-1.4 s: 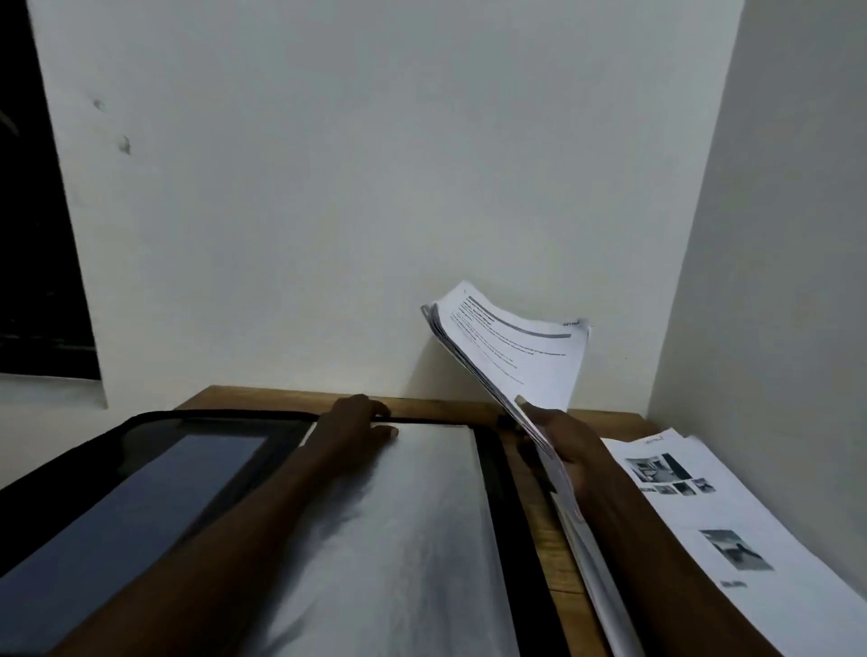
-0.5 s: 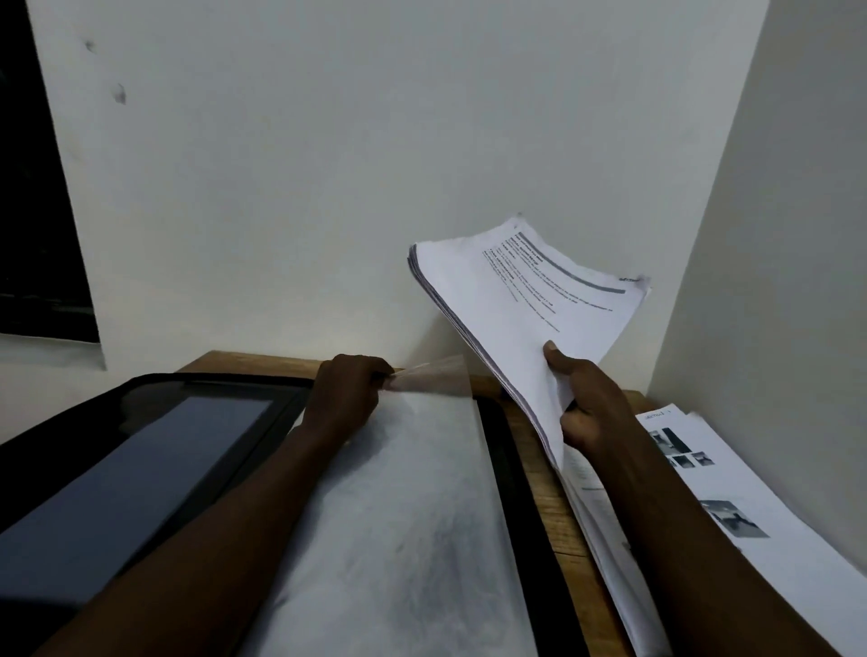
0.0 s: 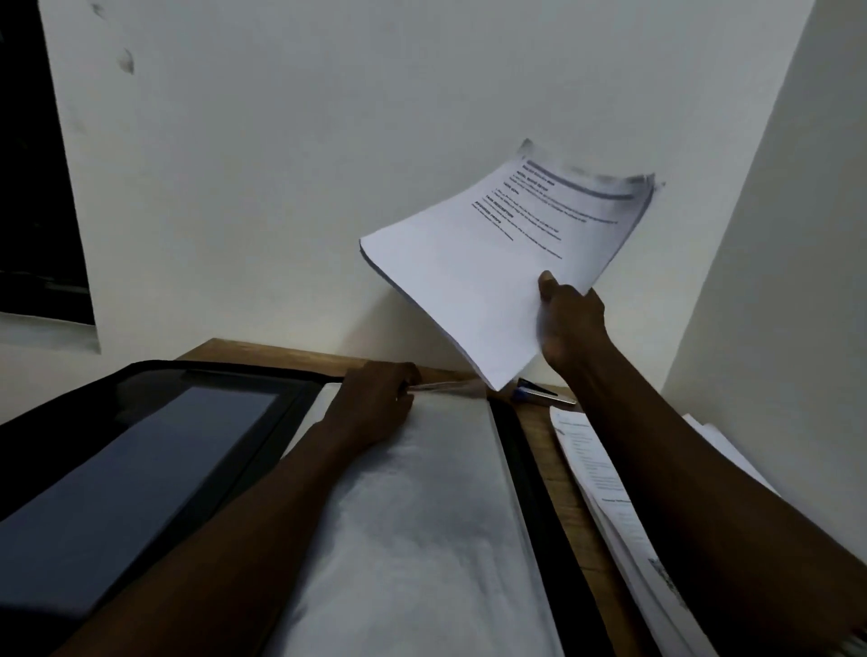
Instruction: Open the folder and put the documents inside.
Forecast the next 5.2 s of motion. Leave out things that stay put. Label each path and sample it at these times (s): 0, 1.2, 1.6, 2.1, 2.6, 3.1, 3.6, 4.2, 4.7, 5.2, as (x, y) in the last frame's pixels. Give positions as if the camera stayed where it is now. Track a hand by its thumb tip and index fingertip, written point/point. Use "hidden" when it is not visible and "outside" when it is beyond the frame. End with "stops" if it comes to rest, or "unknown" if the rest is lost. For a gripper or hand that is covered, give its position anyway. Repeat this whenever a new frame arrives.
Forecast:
stapled text document: (499, 260) (437, 312) (429, 308) (426, 310) (423, 311) (429, 330) (419, 346) (428, 411) (417, 436) (412, 472)
clear plastic sleeve: (413, 515) (392, 500) (392, 501) (398, 497) (397, 504) (410, 487) (428, 477) (415, 484) stops
left hand: (408, 393)/(418, 385) (343, 388)/(346, 385) (347, 377)/(345, 378) (356, 376)/(345, 378) (345, 370)/(336, 385) (423, 395)/(411, 390) (454, 384)/(452, 384) (437, 401)/(430, 394) (440, 398)/(431, 392) (442, 400)/(438, 390)
right hand: (542, 279)/(549, 281) (469, 313)/(474, 308) (459, 313)/(464, 308) (455, 320)/(464, 314) (451, 319)/(456, 313) (466, 312)/(467, 314) (454, 340)/(460, 348) (466, 344)/(472, 357) (471, 339)/(462, 336) (468, 378)/(457, 375)

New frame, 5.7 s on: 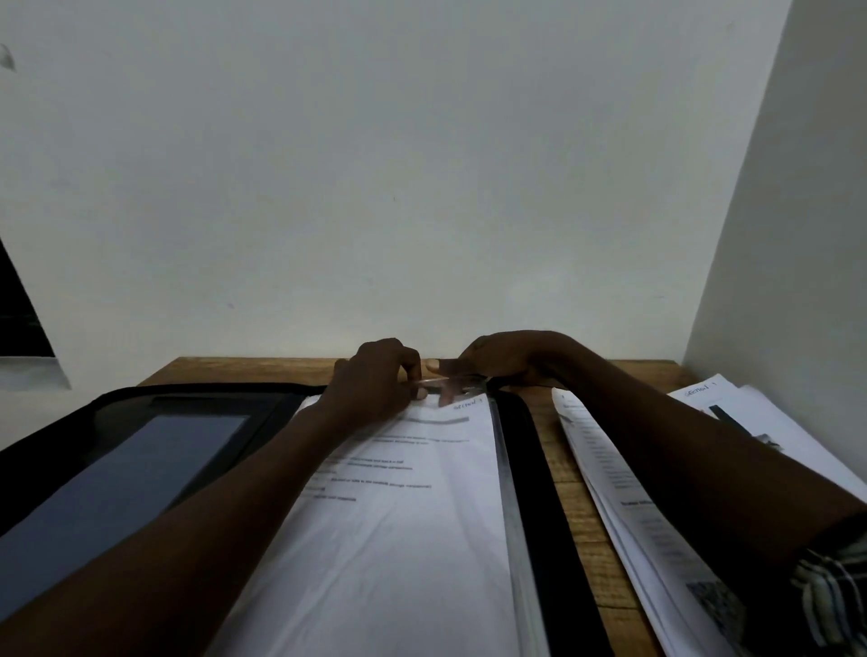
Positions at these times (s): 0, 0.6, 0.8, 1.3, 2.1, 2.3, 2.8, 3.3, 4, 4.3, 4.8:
stapled text document: (396, 508) (397, 507) (383, 516) (343, 453) (163, 494) (148, 482) stops
document with photos and QR code: (657, 508) (657, 508) (657, 508) (657, 508) (657, 508) (657, 508) (657, 508) (657, 508) (657, 508) (657, 508) (804, 561)
clear plastic sleeve: (396, 515) (397, 512) (383, 521) (343, 459) (164, 501) (148, 484) stops
left hand: (423, 394)/(415, 387) (413, 386)/(393, 343) (374, 409)/(351, 359) (167, 382)/(192, 394) outside (6, 524)/(21, 460) (180, 511)/(192, 463) (257, 481)/(258, 439) (546, 428)/(542, 394) (580, 403)/(563, 384) (615, 382)/(624, 387)
right hand: (432, 361)/(455, 398) (437, 372)/(452, 350) (431, 423)/(424, 431) (263, 371)/(208, 496) outside/(9, 592) outside/(108, 546) outside/(121, 649) (198, 598)/(244, 517) (707, 404)/(717, 373) (697, 420)/(699, 396) (704, 407)/(710, 377)

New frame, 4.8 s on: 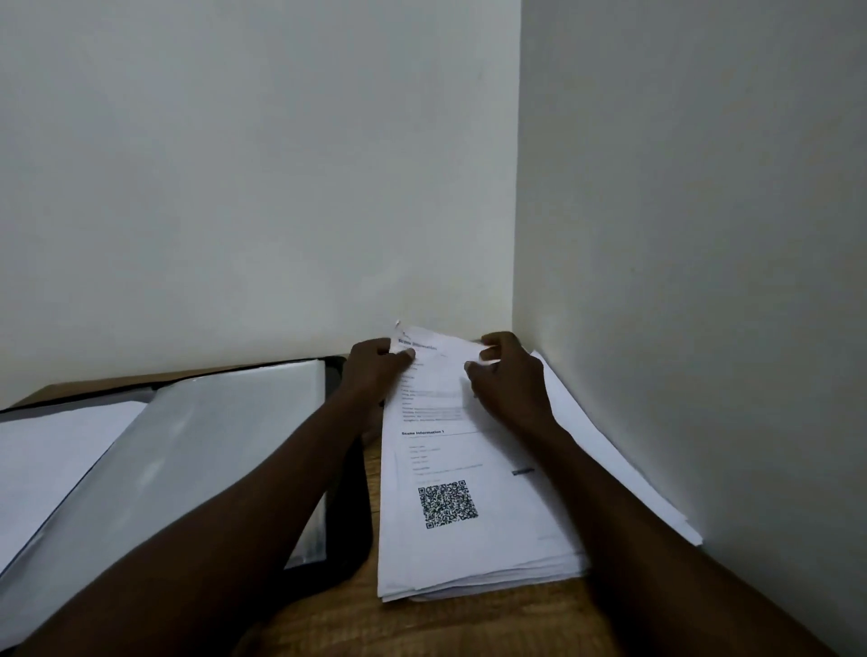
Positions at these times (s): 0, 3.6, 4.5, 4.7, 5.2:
document with photos and QR code: (474, 454) (281, 307) (164, 238) (179, 262) (211, 278)
clear plastic sleeve: (183, 467) (281, 477) (279, 447) (274, 458) (261, 466)
left hand: (410, 355)/(416, 358) (230, 386)/(216, 379) (248, 371)/(258, 359) (241, 368)/(245, 361) (175, 390)/(169, 389)
right hand: (469, 365)/(481, 343) (328, 345)/(314, 348) (240, 246)/(254, 235) (255, 267)/(253, 257) (275, 275)/(275, 271)

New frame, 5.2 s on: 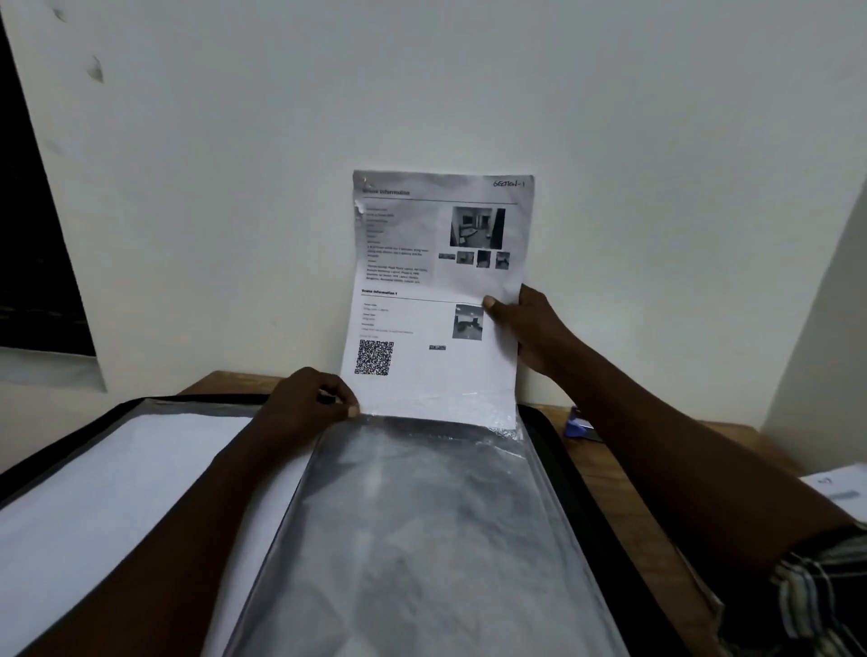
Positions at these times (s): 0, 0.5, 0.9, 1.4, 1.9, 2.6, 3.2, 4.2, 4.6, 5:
document with photos and QR code: (436, 295) (423, 313) (417, 333) (416, 333) (430, 373) (437, 438) (423, 487) (433, 524) (435, 544) (433, 546)
clear plastic sleeve: (427, 528) (424, 540) (423, 542) (447, 526) (462, 529) (439, 531) (424, 519) (436, 531) (438, 538) (436, 547)
left hand: (354, 416)/(353, 416) (353, 394)/(342, 401) (377, 401)/(355, 410) (483, 401)/(463, 398) (510, 395)/(500, 389) (440, 410)/(433, 404) (436, 406)/(428, 406) (440, 396)/(433, 401) (443, 393)/(433, 400) (437, 378)/(427, 391)
right hand: (483, 298)/(481, 292) (472, 312)/(473, 307) (471, 322)/(473, 322) (464, 322)/(466, 321) (499, 376)/(501, 372) (496, 410)/(509, 403) (480, 380)/(480, 373) (478, 404)/(483, 406) (490, 402)/(481, 408) (493, 370)/(515, 358)

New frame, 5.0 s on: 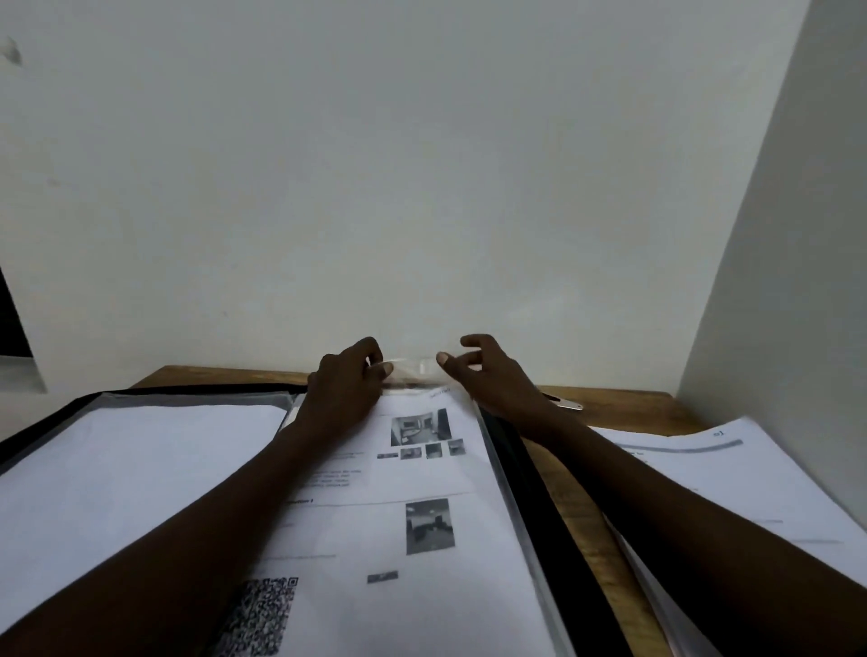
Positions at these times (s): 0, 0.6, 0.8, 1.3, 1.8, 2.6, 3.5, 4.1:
document with photos and QR code: (386, 515) (349, 490) (272, 443) (100, 530) (96, 546) (138, 513) (123, 490) (123, 490)
thick text document: (738, 508) (738, 508) (738, 508) (738, 508) (738, 508) (738, 508) (738, 508) (752, 595)
clear plastic sleeve: (386, 512) (357, 481) (294, 431) (115, 527) (111, 543) (143, 515) (123, 490) (123, 490)
left hand: (387, 361)/(377, 373) (274, 384)/(255, 367) (149, 344)/(189, 361) outside (27, 482)/(56, 511) (3, 500)/outside (557, 441)/(528, 432) (638, 454)/(643, 460)
right hand: (438, 351)/(460, 339) (414, 363)/(409, 387) (328, 244)/(295, 325) (29, 563)/(114, 510) (45, 558)/(103, 496) outside (646, 470)/(620, 447) (773, 514)/(763, 490)

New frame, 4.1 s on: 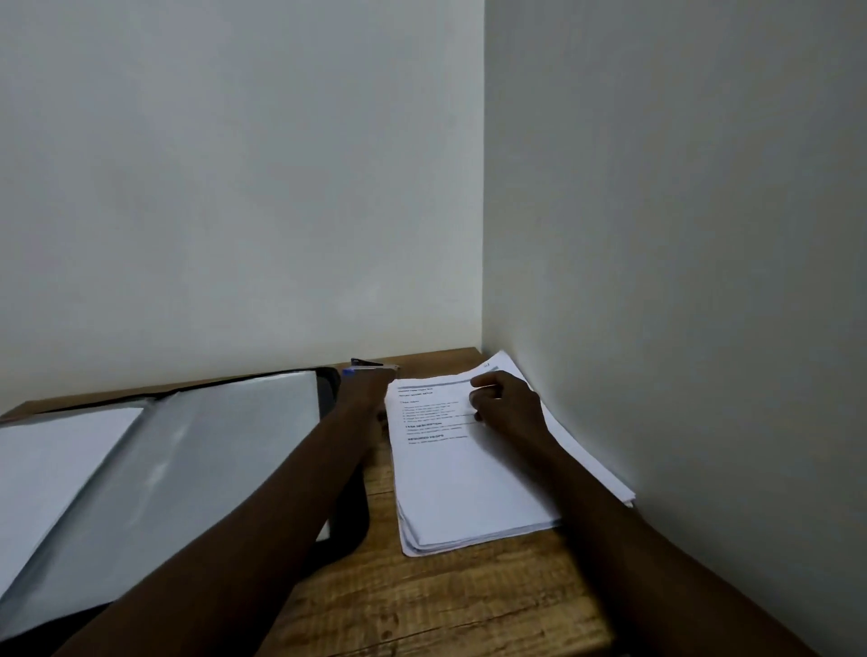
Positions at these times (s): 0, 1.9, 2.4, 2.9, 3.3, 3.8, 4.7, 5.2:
thick text document: (474, 454) hidden hidden (264, 338) (229, 322) (172, 230) (199, 295) (180, 313)
clear plastic sleeve: (190, 481) (190, 481) (213, 459) (197, 455) (208, 455) (182, 425) (188, 428) (185, 434)
left hand: (402, 382)/(401, 385) (222, 392)/(218, 378) (240, 388)/(224, 385) (206, 380)/(219, 374) (228, 383)/(229, 382) (233, 380)/(236, 383) (192, 387)/(179, 389) (181, 378)/(162, 388)

